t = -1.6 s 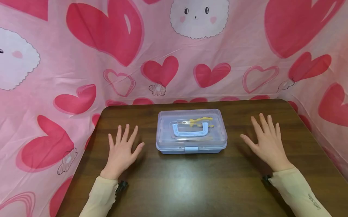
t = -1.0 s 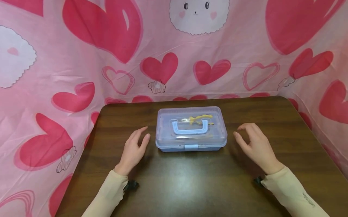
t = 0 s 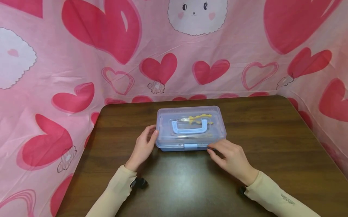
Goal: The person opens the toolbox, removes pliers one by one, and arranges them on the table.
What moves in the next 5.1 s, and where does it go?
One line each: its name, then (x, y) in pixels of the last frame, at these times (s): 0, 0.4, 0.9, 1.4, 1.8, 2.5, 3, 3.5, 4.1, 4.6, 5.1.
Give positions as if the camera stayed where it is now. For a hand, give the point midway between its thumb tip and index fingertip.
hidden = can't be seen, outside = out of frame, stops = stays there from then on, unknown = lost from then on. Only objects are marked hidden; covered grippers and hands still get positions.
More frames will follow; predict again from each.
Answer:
right hand: (208, 151) (200, 156) (199, 154) (196, 152) (194, 150) (194, 152) (194, 153) (194, 154) (196, 160) (197, 161) (197, 157)

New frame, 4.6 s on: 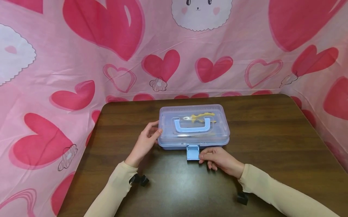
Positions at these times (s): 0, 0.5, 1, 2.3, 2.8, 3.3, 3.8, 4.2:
left hand: (161, 127) (160, 127) (159, 130) (160, 139) (158, 137) (156, 128) (155, 112) (155, 101)
right hand: (200, 159) (199, 156) (211, 157) (227, 136) (230, 134) (231, 124) (232, 109) (232, 100)

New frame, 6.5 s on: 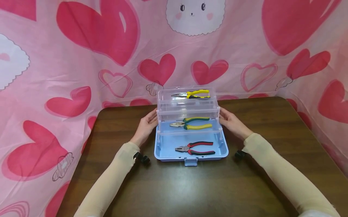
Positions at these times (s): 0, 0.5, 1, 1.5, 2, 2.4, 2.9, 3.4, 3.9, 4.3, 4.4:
left hand: (158, 114) (158, 115) (158, 115) (157, 118) (156, 132) (157, 138) stops
right hand: (215, 111) (215, 111) (215, 112) (217, 112) (222, 103) (215, 97) (204, 91) (193, 91) (189, 90) stops

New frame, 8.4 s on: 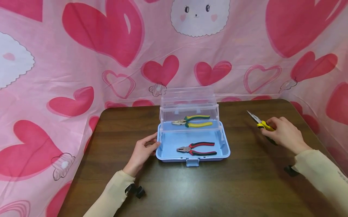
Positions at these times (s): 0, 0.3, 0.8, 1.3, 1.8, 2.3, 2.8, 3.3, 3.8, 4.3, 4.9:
yellow and black needle-nose pliers: (263, 125) (268, 127) (280, 129) (283, 131) stops
right hand: (266, 128) (273, 130) (285, 132) (289, 133) (290, 132) (290, 132) (278, 125) (255, 121) (239, 119) (220, 121) (203, 121)

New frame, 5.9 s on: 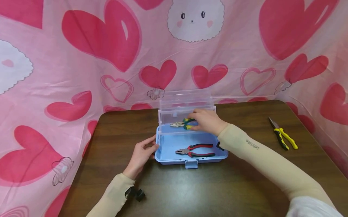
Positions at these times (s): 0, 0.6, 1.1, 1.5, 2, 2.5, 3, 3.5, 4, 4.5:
green and yellow combination pliers: (186, 124) (186, 124) (186, 124) (187, 123) (188, 120) (196, 117) (214, 118) (231, 122) (249, 129) (257, 130)
right hand: (189, 126) (188, 127) (187, 127) (188, 125) (190, 123) (200, 120) (219, 121) (236, 125) (253, 133) (262, 135)

